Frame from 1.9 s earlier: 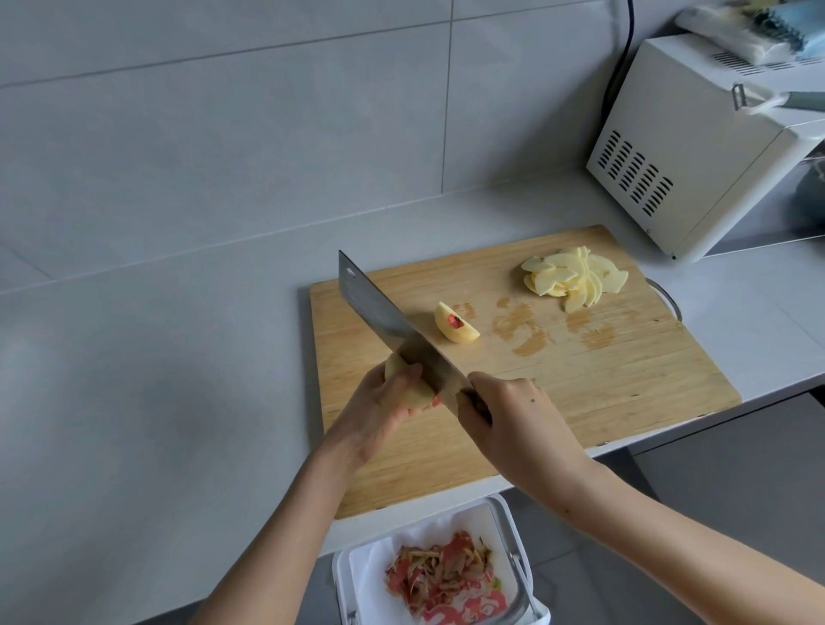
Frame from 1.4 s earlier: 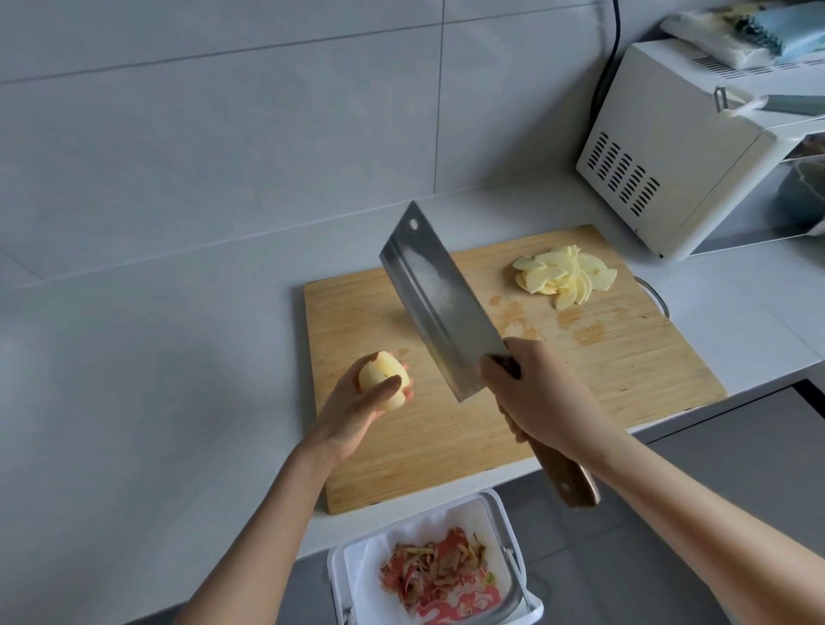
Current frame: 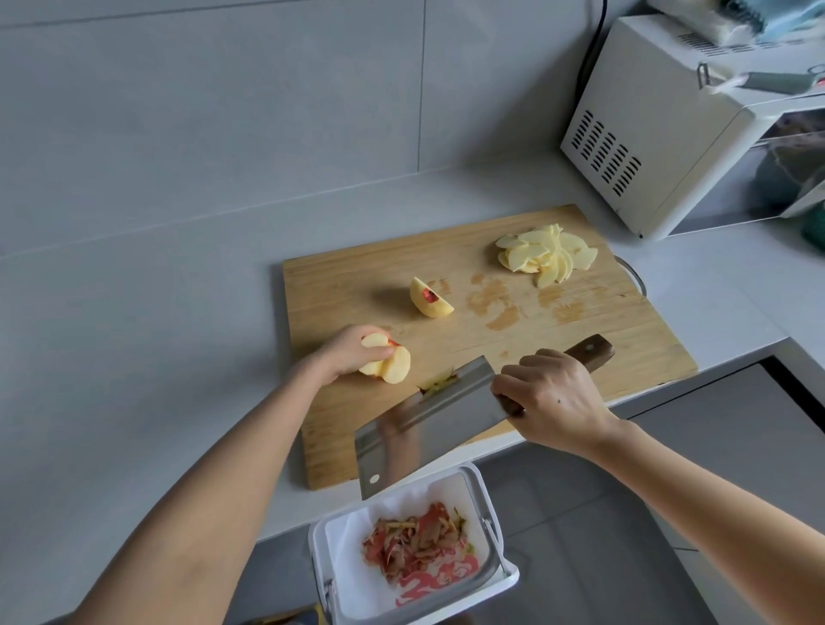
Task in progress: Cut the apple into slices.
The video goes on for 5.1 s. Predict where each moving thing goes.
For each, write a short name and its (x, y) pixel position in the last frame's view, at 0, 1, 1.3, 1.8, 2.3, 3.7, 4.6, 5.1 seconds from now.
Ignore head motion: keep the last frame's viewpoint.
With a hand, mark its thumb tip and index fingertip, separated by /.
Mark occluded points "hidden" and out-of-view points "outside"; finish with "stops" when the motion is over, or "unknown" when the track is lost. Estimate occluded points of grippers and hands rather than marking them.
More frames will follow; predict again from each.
cleaver with wooden handle: (451, 412) (488, 436) (514, 406) (459, 338) (442, 324) (428, 320) (433, 325) (441, 346)
peeled apple half: (385, 360) (372, 348) (372, 348) (375, 347) (385, 347) (368, 347) (373, 352) (377, 381)
apple core piece: (438, 383) (379, 477) (397, 519) hidden hidden hidden hidden hidden
left hand: (393, 349)/(392, 335) (401, 453)/(400, 474) (403, 503)/(407, 522) (364, 335)/(350, 361) (392, 340)/(376, 336) (390, 357)/(392, 340) (401, 349)/(401, 328) (398, 414)/(397, 362)
right hand: (521, 391)/(516, 400) (560, 410)/(552, 413) (566, 400)/(556, 398) (507, 369)/(512, 369) (458, 358)/(463, 364) (441, 355)/(452, 361) (439, 358)/(449, 367) (454, 381)/(466, 389)

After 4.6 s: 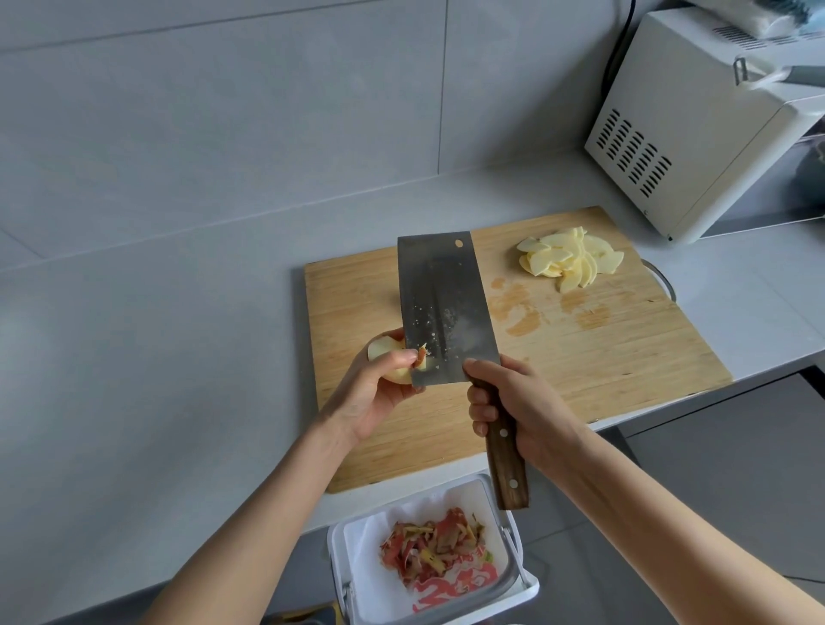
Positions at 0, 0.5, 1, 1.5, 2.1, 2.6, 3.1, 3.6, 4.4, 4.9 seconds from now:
cleaver with wooden handle: (454, 332) (461, 354) (475, 373) (466, 350) (469, 342) (476, 330) (472, 335) (467, 333) (448, 344) (445, 346)
peeled apple half: (393, 360) (397, 388) (403, 441) (396, 399) (408, 406) (415, 406) (412, 408) (410, 402) (395, 395) (389, 391)
left hand: (421, 356)/(421, 335) (418, 422)/(416, 369) (407, 442)/(423, 409) (382, 367)/(406, 354) (417, 374)/(427, 374) (418, 377)/(437, 375) (426, 386)/(439, 379) (426, 379)/(436, 382) (415, 377)/(421, 377) (411, 375)/(416, 367)
right hand: (459, 366)/(469, 375) (474, 390)/(487, 398) (492, 410)/(503, 417) (480, 387)/(489, 391) (483, 379)/(491, 387) (493, 373)/(494, 380) (488, 375)/(491, 383) (484, 374)/(491, 384) (471, 380)/(483, 389) (462, 384)/(475, 394)

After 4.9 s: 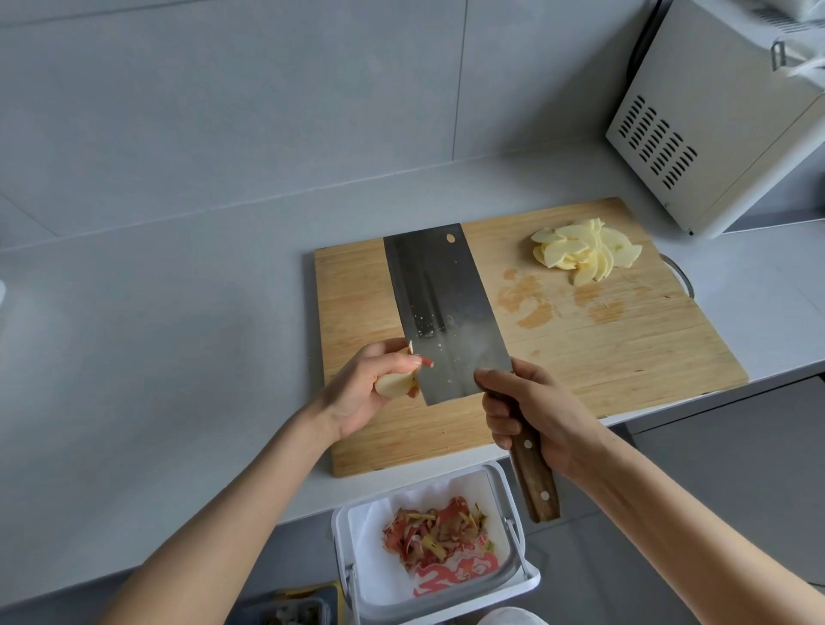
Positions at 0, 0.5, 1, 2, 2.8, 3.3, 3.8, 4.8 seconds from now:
cleaver with wooden handle: (455, 336) (444, 347) (465, 348) (497, 397) (560, 317) (550, 303) (550, 301) (533, 304)
peeled apple half: (397, 379) (390, 379) (389, 408) (407, 515) (498, 338) (518, 330) (520, 325) (502, 320)
left hand: (420, 364)/(426, 356) (419, 369)/(430, 364) (408, 401)/(428, 385) (434, 485)/(459, 469) (511, 354)/(501, 323) (531, 348)/(521, 311) (526, 340)/(523, 314) (453, 309)/(469, 292)
right hand: (471, 375)/(485, 386) (462, 383)/(480, 392) (493, 388)/(512, 392) (521, 431)/(528, 436) (591, 348)/(596, 369) (573, 334)/(578, 345) (573, 330)/(571, 346) (557, 338)/(558, 355)

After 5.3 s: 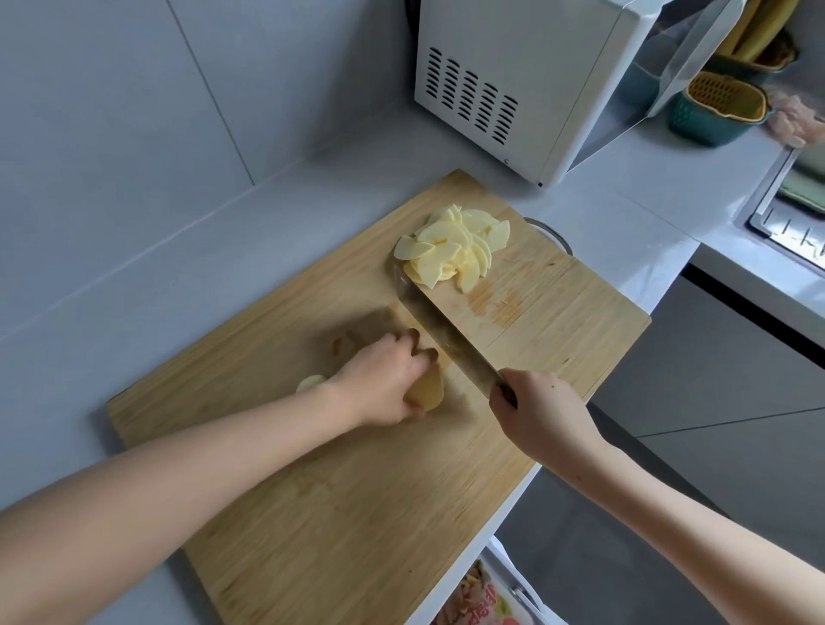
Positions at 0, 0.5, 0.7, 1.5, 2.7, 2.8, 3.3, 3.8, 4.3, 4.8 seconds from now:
cleaver with wooden handle: (459, 345) (452, 348) (451, 347) (439, 339) (438, 337) (444, 337) (437, 343) (442, 335) (431, 346) (446, 345)
left hand: (422, 409)/(430, 349) (401, 391)/(414, 367) (404, 393)/(417, 368) (410, 384)/(416, 369) (405, 388)/(407, 372) (405, 391)/(407, 372) (406, 388)/(418, 370) (401, 389)/(409, 372) (406, 388)/(407, 377) (398, 385)/(404, 376)
right hand: (501, 382)/(514, 410) (489, 384)/(492, 412) (487, 383)/(485, 410) (477, 380)/(485, 406) (459, 380)/(467, 402) (472, 386)/(477, 413) (470, 389)/(467, 411) (476, 385)/(479, 410) (455, 389)/(458, 405) (479, 393)/(480, 421)

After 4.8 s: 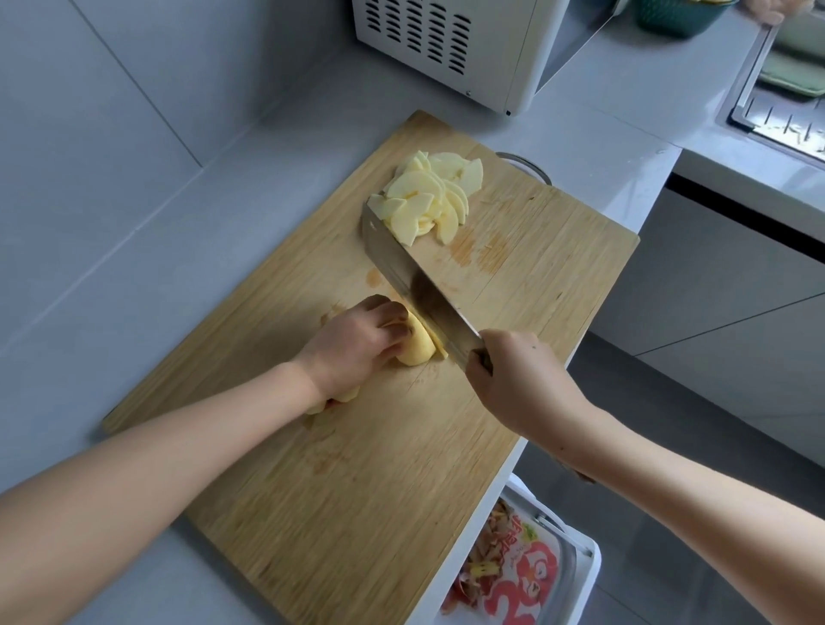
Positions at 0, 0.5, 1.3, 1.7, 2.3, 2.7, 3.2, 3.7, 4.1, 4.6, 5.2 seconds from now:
cleaver with wooden handle: (434, 303) (419, 305) (415, 308) (425, 304) (413, 298) (441, 299) (395, 253) (439, 306) (447, 309) (492, 285) (425, 318)
peeled apple half: (414, 341) (411, 342) (408, 343) (408, 343) (405, 345) (405, 347) (395, 344) stops
small bunch of apple slices: hidden hidden hidden hidden (430, 300) (455, 283) (453, 293) (453, 269) (412, 255) (387, 270) (387, 270)
left hand: (394, 352)/(398, 341) (395, 344)/(395, 342) (399, 342)/(393, 343) (390, 354)/(396, 340) (395, 345)/(398, 340) (389, 344)/(392, 338) (457, 306)/(468, 286) (469, 283)/(479, 241) (432, 256)/(434, 222) (367, 231)/(371, 238) (400, 332)/(393, 316)
right hand: (476, 346)/(482, 373) (449, 346)/(457, 366) (448, 350)/(455, 372) (466, 350)/(471, 376) (441, 342)/(449, 362) (473, 335)/(467, 342) (464, 333)/(481, 311) (501, 347)/(498, 329) (512, 337)/(506, 321) (546, 340)/(531, 329) (464, 357)/(465, 384)

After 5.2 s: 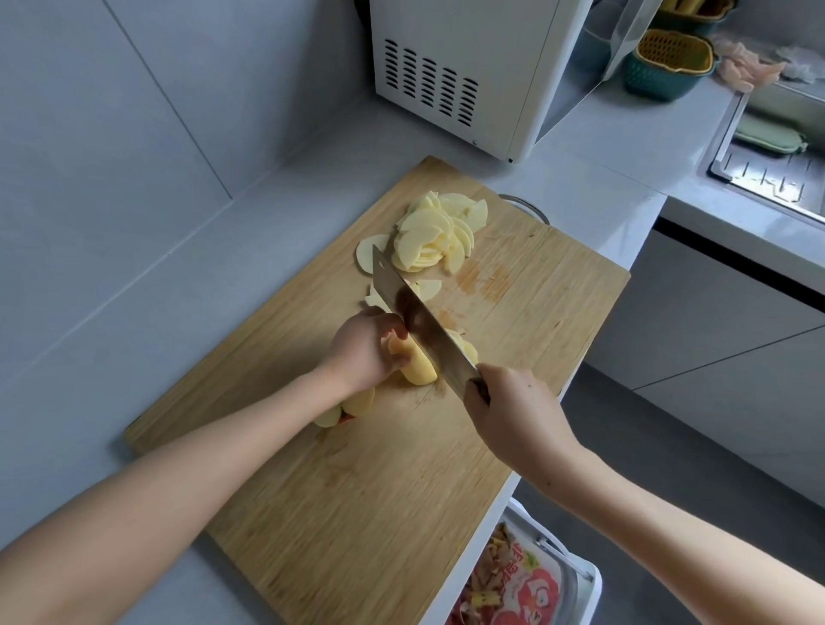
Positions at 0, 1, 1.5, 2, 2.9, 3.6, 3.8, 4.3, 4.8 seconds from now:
cleaver with wooden handle: (436, 339) (421, 350) (433, 350) (418, 348) (422, 350) (423, 342) (418, 345) (412, 343) (418, 348)
peeled apple half: (414, 360) (407, 365) (410, 368) (407, 370) (401, 384) stops
left hand: (410, 353)/(404, 338) (406, 368)/(402, 348) (401, 369)/(404, 359) (397, 373)/(393, 369) (398, 373)/(401, 364) (392, 381)/(395, 373) (394, 379)/(397, 374) (391, 375)/(389, 376) (395, 380)/(397, 374)
right hand: (471, 375)/(472, 400) (453, 385)/(461, 407) (473, 388)/(484, 419) (449, 385)/(456, 409) (463, 382)/(472, 410) (460, 381)/(469, 412) (459, 383)/(469, 413) (439, 378)/(449, 404) (454, 389)/(461, 416)

